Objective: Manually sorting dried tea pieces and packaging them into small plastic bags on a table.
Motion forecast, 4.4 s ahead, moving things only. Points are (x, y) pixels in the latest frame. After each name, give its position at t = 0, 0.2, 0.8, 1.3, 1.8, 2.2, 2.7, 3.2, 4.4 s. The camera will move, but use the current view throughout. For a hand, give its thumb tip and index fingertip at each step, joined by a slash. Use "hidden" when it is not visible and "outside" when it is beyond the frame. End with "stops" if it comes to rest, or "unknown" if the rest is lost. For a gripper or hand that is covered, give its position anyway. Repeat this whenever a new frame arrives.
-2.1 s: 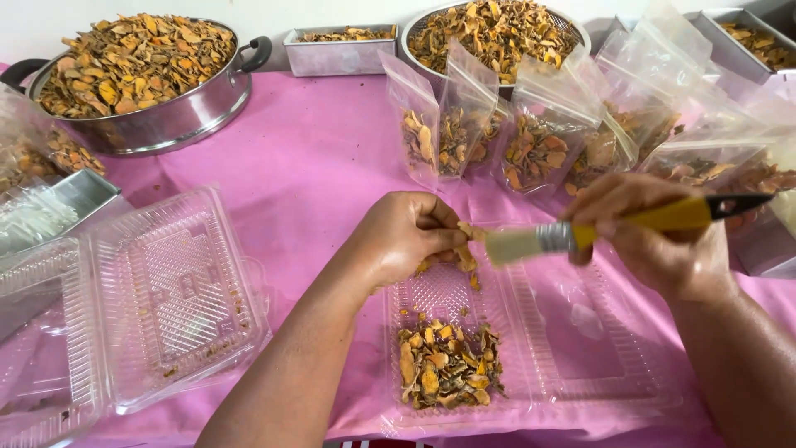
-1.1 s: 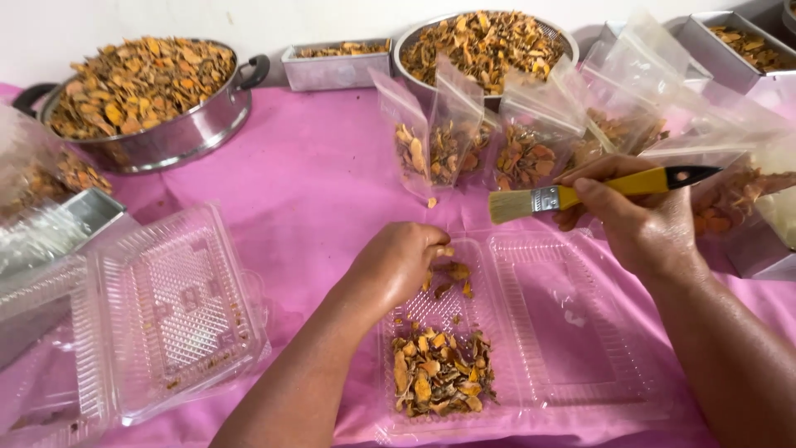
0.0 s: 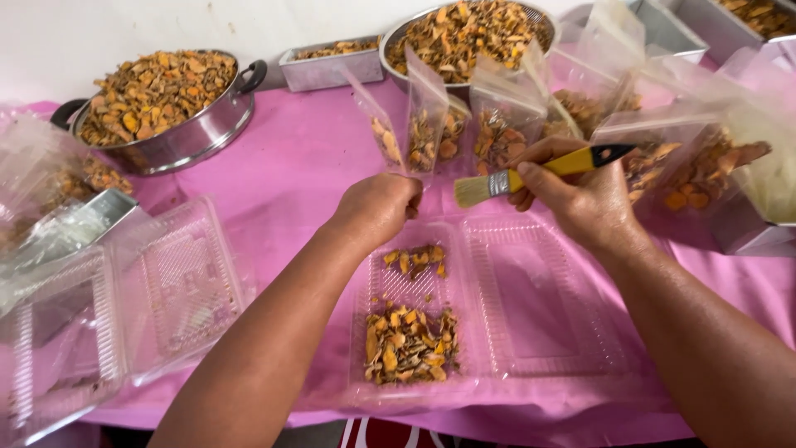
yellow-handled paintbrush: (541, 172) (540, 174) (529, 181) (497, 235) (518, 229) (503, 266) (505, 203) (534, 180) (499, 253)
clear plastic clamshell container with dried pieces: (470, 305) (470, 305) (470, 305) (484, 321) (481, 327) (481, 327) (481, 327) (477, 296) (481, 297)
pinch of dried tea pieces: hidden hidden hidden hidden (405, 304) (397, 301) (420, 248) hidden hidden
left hand: (413, 214)/(415, 215) (387, 252)/(411, 245) (359, 359)/(378, 369) (412, 354)/(411, 350) (413, 321)/(403, 309) (401, 307)/(410, 293) (413, 250)/(422, 245) (450, 419)/(489, 347) (406, 271)/(411, 249)
right hand: (518, 169)/(511, 166) (515, 171)/(514, 173) (503, 177)/(500, 182) (478, 237)/(477, 243) (497, 235)/(485, 232) (484, 278)/(467, 270) (491, 207)/(487, 201) (513, 180)/(505, 175) (473, 259)/(473, 263)

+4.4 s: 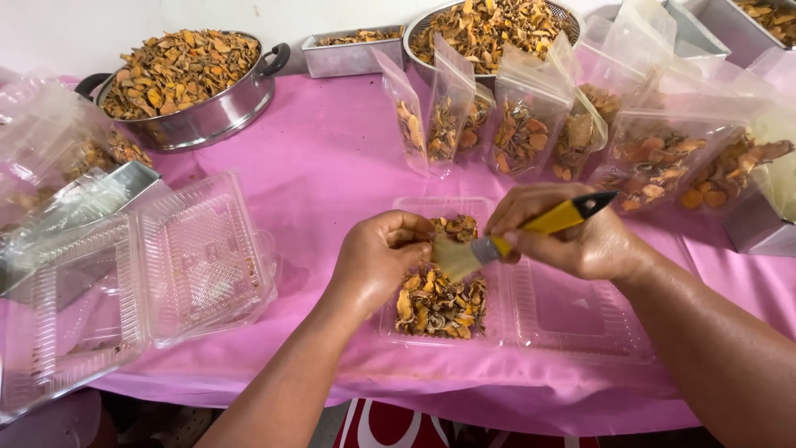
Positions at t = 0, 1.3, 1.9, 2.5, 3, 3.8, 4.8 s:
yellow-handled paintbrush: (525, 233) (560, 178) (556, 182) (555, 183) (533, 217) (533, 227) (506, 220)
left hand: (428, 251)/(433, 231) (413, 306)/(436, 319) (412, 307)/(441, 314) (415, 311)/(434, 322) (436, 252)/(437, 244) (436, 252)/(438, 240) (418, 285)/(435, 280)
right hand: (500, 238)/(498, 242) (533, 174)/(524, 175) (530, 180)/(521, 179) (530, 181)/(521, 180) (511, 227)/(501, 222) (511, 235)/(500, 237) (485, 223)/(483, 222)

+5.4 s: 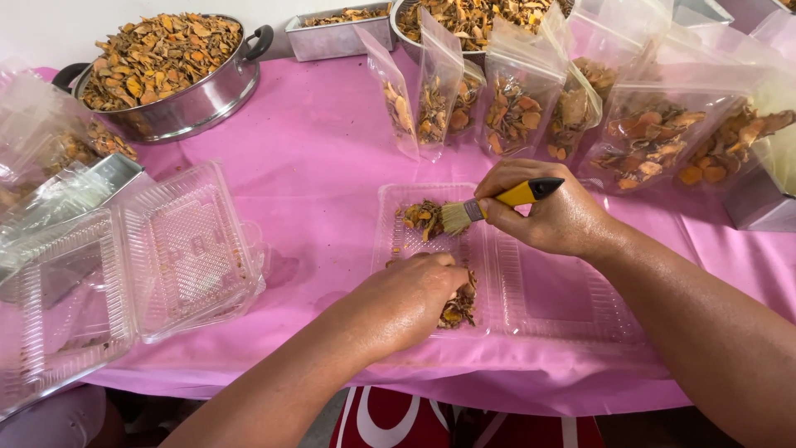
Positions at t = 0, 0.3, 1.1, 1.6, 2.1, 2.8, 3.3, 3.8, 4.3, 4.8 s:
yellow-handled paintbrush: (500, 203) (503, 204) (521, 192) (550, 166) (530, 183) (533, 170) (522, 177) (526, 175) (532, 173) (539, 186)
left hand: (439, 294)/(459, 287) (454, 310)/(463, 283) (428, 224)/(428, 211) (426, 224)/(430, 212) (425, 222)/(430, 209) (420, 215)/(439, 201) (393, 314)/(416, 307) (400, 317)/(416, 327) (410, 296)/(410, 317) (426, 277)/(435, 265)
right hand: (480, 202)/(481, 211) (481, 202)/(484, 212) (501, 191)/(493, 193) (522, 167)/(510, 171) (507, 179)/(501, 187) (508, 168)/(501, 173) (504, 176)/(497, 182) (507, 175)/(502, 181) (508, 172)/(505, 179) (516, 181)/(504, 186)

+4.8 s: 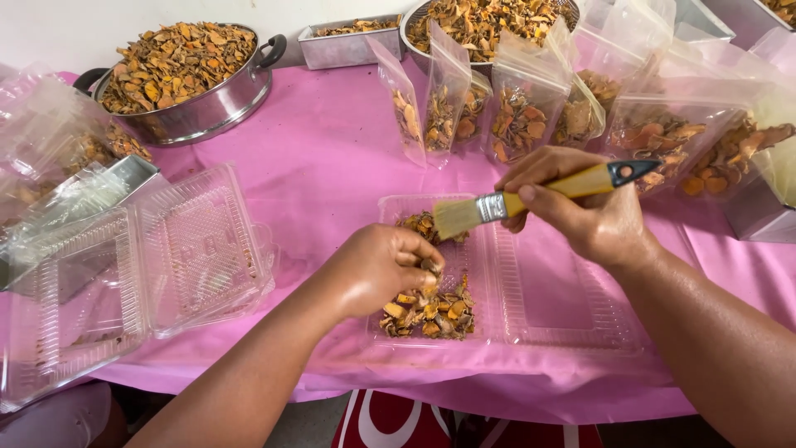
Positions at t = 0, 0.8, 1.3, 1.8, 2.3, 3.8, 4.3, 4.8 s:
yellow-handled paintbrush: (541, 195) (526, 208) (524, 230) (557, 167) (555, 167) (517, 234) (526, 196) (551, 167)
pinch of dried tea pieces: (429, 274) (433, 261) (424, 249) (415, 216) hidden hidden hidden hidden
pinch of dried tea pieces: hidden hidden hidden hidden hidden (418, 248) (426, 242) (443, 220)
left hand: (430, 282)/(439, 270) (427, 252)/(431, 245) (416, 241)/(420, 236) (421, 214)/(417, 197) (432, 228)/(444, 223) (420, 251)/(421, 247) (426, 247)/(431, 239) (449, 228)/(452, 216)
right hand: (519, 190)/(507, 194) (501, 207)/(497, 217) (504, 230)/(501, 236) (542, 162)/(534, 170) (531, 162)/(523, 165) (492, 240)/(489, 245) (510, 195)/(503, 202) (527, 163)/(519, 166)

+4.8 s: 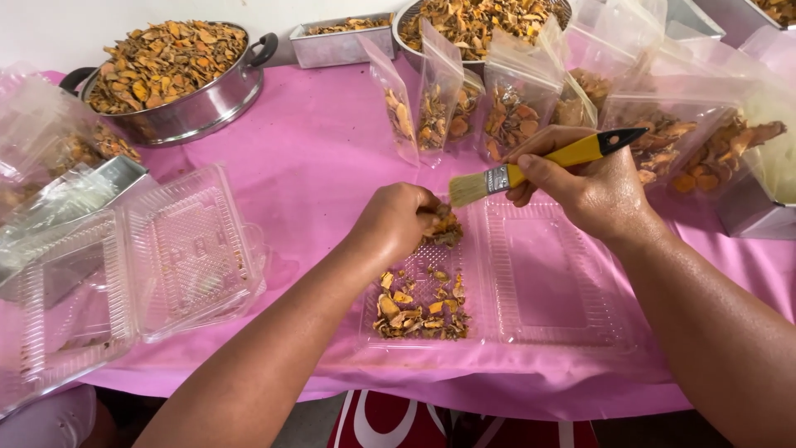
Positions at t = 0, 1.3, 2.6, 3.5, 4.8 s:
yellow-handled paintbrush: (544, 164) (498, 216) (517, 203) (520, 219) (524, 185)
pinch of dried tea pieces: hidden hidden (432, 312) (420, 247) hidden
left hand: (442, 227)/(445, 214) (386, 324)/(413, 340) (424, 315)/(430, 324) (421, 245)/(424, 233) (403, 273)/(411, 279)
right hand: (520, 161)/(512, 164) (478, 217)/(476, 218) (488, 201)/(490, 209) (493, 219)/(493, 230) (500, 187)/(496, 191)

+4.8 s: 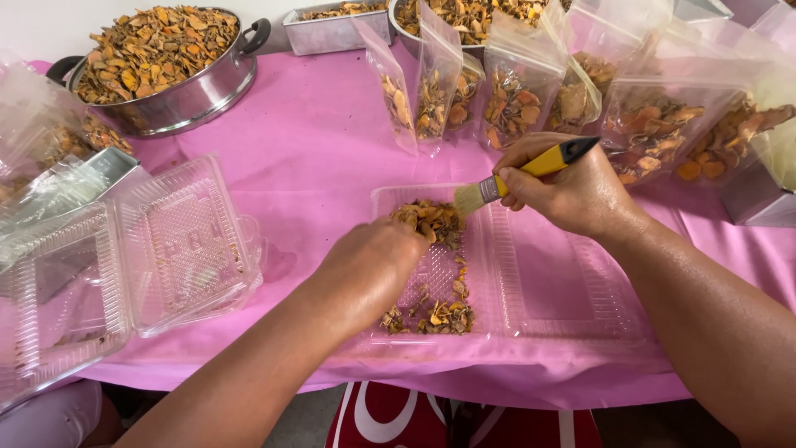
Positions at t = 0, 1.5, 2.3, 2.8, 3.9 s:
yellow-handled paintbrush: (526, 174) (508, 189) (508, 189) (508, 189) (522, 196)
pinch of dried tea pieces: hidden hidden hidden (445, 324) (422, 235)
left hand: (402, 265)/(411, 271) (442, 310)/(465, 301) (427, 316)/(468, 318) (434, 322)/(473, 322) (419, 228)/(425, 216)
right hand: (502, 176)/(497, 181) (491, 186)/(494, 192) (491, 188)/(494, 198) (490, 189)/(491, 197) (502, 199)/(486, 199)

